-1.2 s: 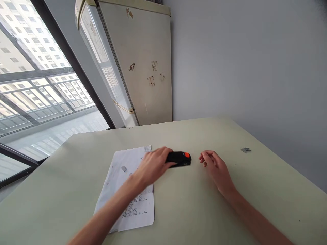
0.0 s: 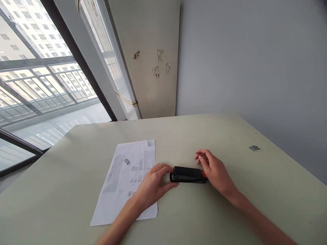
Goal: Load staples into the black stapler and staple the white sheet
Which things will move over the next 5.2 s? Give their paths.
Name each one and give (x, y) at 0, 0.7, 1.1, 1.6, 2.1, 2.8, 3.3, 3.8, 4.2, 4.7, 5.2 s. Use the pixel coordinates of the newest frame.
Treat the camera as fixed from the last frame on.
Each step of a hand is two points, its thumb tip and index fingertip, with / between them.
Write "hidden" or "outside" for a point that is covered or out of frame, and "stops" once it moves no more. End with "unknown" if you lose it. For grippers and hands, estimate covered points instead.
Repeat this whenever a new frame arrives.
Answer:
black stapler with orange button: (188, 175) (193, 175) (193, 176) (193, 176) (193, 176) (193, 175) (193, 175) (193, 175) (193, 176) (192, 184) (192, 184)
silver strip of staples: (127, 161) (127, 161) (127, 163) (140, 166) (157, 173) (168, 177) (168, 178) (168, 178) (168, 179) hidden hidden
left hand: (177, 184)/(176, 174) (157, 178)/(155, 169) (127, 162)/(126, 161) (140, 166)/(139, 165) (155, 174)/(160, 170) (165, 178)/(170, 177) (165, 179)/(169, 178) (168, 178)/(170, 179) (164, 181)/(165, 179) (180, 192)/(175, 187) (181, 190)/(177, 185)
right hand: (200, 155)/(196, 157) (192, 179)/(189, 173) (191, 179)/(189, 174) (191, 179)/(189, 173) (191, 179)/(190, 173) (192, 179)/(189, 173) (192, 178)/(189, 172) (192, 179)/(190, 173) (191, 180)/(189, 173) (190, 189)/(189, 182) (188, 191)/(188, 184)

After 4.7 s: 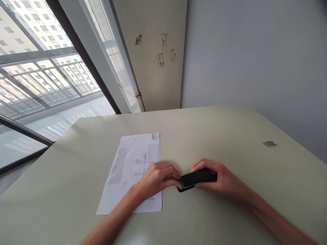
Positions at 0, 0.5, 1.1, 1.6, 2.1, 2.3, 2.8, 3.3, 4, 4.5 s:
black stapler with orange button: (197, 180) (197, 179) (199, 167) (200, 164) (201, 165) (201, 164) (201, 165) (200, 167) (193, 163) (193, 165)
white printed sheet: (133, 171) (133, 171) (135, 172) (145, 196) (154, 200) (154, 201) (158, 206) (166, 211) stops
left hand: (184, 187)/(179, 181) (185, 185)/(181, 179) (143, 138)/(141, 134) (157, 145)/(152, 148) (159, 151)/(157, 155) (159, 152)/(157, 157) (167, 167)/(165, 152) (176, 180)/(175, 161) (180, 186)/(180, 166) (180, 186)/(179, 167)
right hand: (195, 184)/(194, 177) (193, 186)/(193, 179) (196, 170)/(196, 165) (196, 167)/(198, 162) (197, 167)/(197, 162) (196, 167)/(197, 161) (196, 167)/(197, 162) (195, 168)/(193, 161) (182, 147)/(182, 152) (181, 150)/(180, 148)

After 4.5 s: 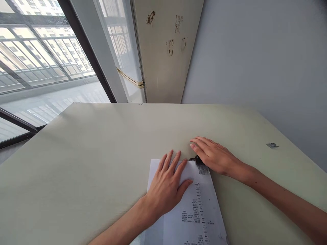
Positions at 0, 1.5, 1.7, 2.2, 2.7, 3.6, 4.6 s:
white printed sheet: (182, 207) (182, 207) (182, 207) (182, 207) (182, 207) (182, 207) (177, 215)
left hand: (192, 182)/(190, 162) (192, 182)/(188, 162) (192, 181)/(188, 162) (192, 182)/(189, 162) (192, 182)/(189, 162) (192, 182)/(188, 162) (185, 171)/(180, 167)
right hand: (193, 145)/(189, 143) (194, 146)/(190, 146) (194, 146)/(190, 145) (194, 145)/(190, 144) (195, 144)/(191, 145) (195, 144)/(190, 146) (216, 148)/(207, 144)

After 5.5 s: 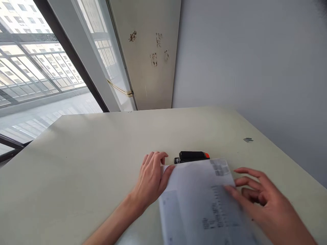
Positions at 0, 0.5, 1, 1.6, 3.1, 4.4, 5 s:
black stapler with orange button: (193, 157) (192, 156) (174, 160) (175, 159) (172, 158) (179, 151) (176, 147)
white printed sheet: (203, 211) (263, 195) (227, 156) stops
silver strip of staples: hidden hidden hidden hidden hidden (147, 159) (166, 175)
left hand: (170, 164)/(169, 160) (192, 160)/(189, 154) (172, 166)/(170, 157) (165, 165)/(163, 156) (134, 142)/(143, 145) (145, 150)/(149, 150) (160, 155)/(179, 161)
right hand: (228, 183)/(234, 171) (241, 174)/(238, 163) (212, 144)/(211, 139) (210, 144)/(208, 140) (178, 162)/(177, 155) (183, 155)/(184, 151) (168, 181)/(167, 172)

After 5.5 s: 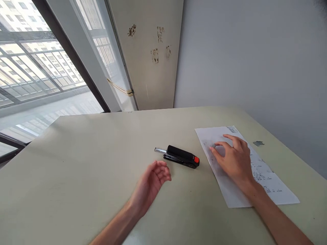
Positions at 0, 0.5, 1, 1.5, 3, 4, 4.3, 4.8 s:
black stapler with orange button: (182, 157) (180, 158) (172, 152) (131, 128) (130, 125) stops
white printed sheet: (238, 164) (238, 164) (238, 164) (238, 164) (238, 164) (238, 164) (239, 164) (192, 175)
left hand: (157, 160)/(167, 167) (163, 168)/(154, 150) (168, 158)/(160, 139) (129, 134)/(120, 125) (157, 163)/(159, 164) (157, 163)/(159, 164) (157, 163)/(159, 164) (170, 171)/(167, 152)
right hand: (212, 146)/(214, 145) (195, 156)/(191, 156) (191, 160)/(189, 149) (189, 164)/(185, 153) (187, 169)/(186, 175) (191, 162)/(189, 168) (206, 151)/(207, 155) (178, 185)/(178, 185)

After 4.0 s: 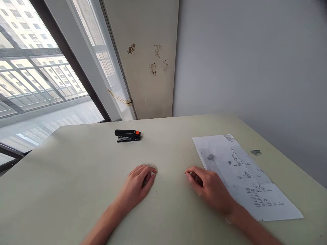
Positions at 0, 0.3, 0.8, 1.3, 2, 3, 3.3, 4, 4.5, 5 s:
white printed sheet: (238, 176) (238, 176) (189, 189) (150, 198) (121, 195) stops
left hand: (155, 175)/(156, 176) (154, 175)/(156, 176) (168, 183)/(164, 164) (132, 194)/(132, 167) (98, 154)/(100, 152) (102, 161)/(108, 156) (95, 162)/(100, 158) (97, 162)/(103, 158) (119, 141)/(116, 134) (136, 133)/(131, 132)
right hand: (188, 174)/(187, 180) (204, 162)/(205, 166) (175, 200)/(175, 200) (184, 181)/(183, 186) stops

